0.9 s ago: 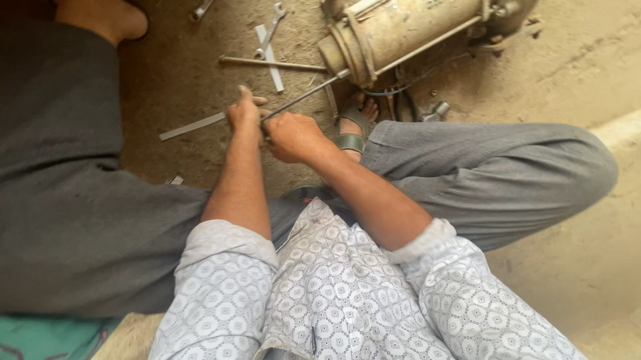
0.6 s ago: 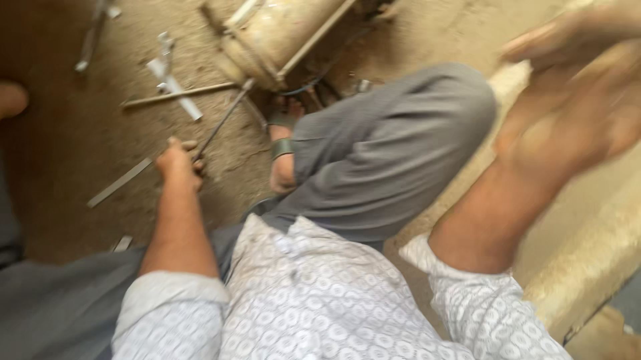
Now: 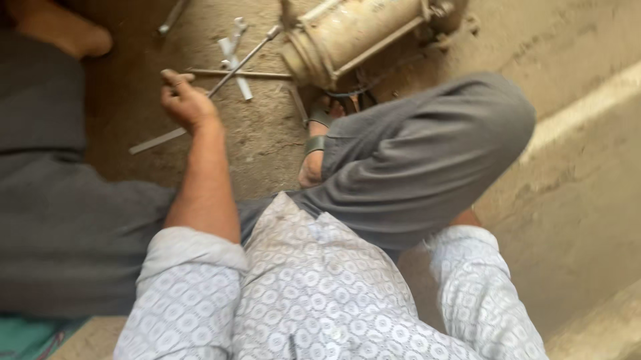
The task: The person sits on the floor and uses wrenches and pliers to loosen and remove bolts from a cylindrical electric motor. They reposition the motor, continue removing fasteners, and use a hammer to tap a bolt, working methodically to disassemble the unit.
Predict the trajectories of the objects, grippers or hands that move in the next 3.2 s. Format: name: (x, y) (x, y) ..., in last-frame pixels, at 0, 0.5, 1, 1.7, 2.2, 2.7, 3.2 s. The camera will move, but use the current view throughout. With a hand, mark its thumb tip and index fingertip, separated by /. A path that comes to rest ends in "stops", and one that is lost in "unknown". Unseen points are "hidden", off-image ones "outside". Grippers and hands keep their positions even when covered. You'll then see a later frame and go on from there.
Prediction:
T-handle socket wrench: (235, 69) (251, 59) (243, 61) (245, 63) (249, 63) (257, 65) (268, 83)
steel ball-peen hammer: hidden (533, 6) (324, 147) (341, 133) (344, 138) (343, 140) (375, 129)
left hand: (161, 66)/(191, 79) (192, 68)/(219, 76) (191, 70)/(219, 77) (194, 70)/(219, 78) (193, 69)/(221, 80) (185, 64)/(215, 76) (189, 67)/(217, 82)
right hand: (415, 141)/(420, 138) (504, 40)/(523, 17) (310, 154)/(311, 137) (317, 137)/(312, 122) (326, 138)/(322, 125) (320, 139)/(313, 123) (358, 123)/(351, 96)

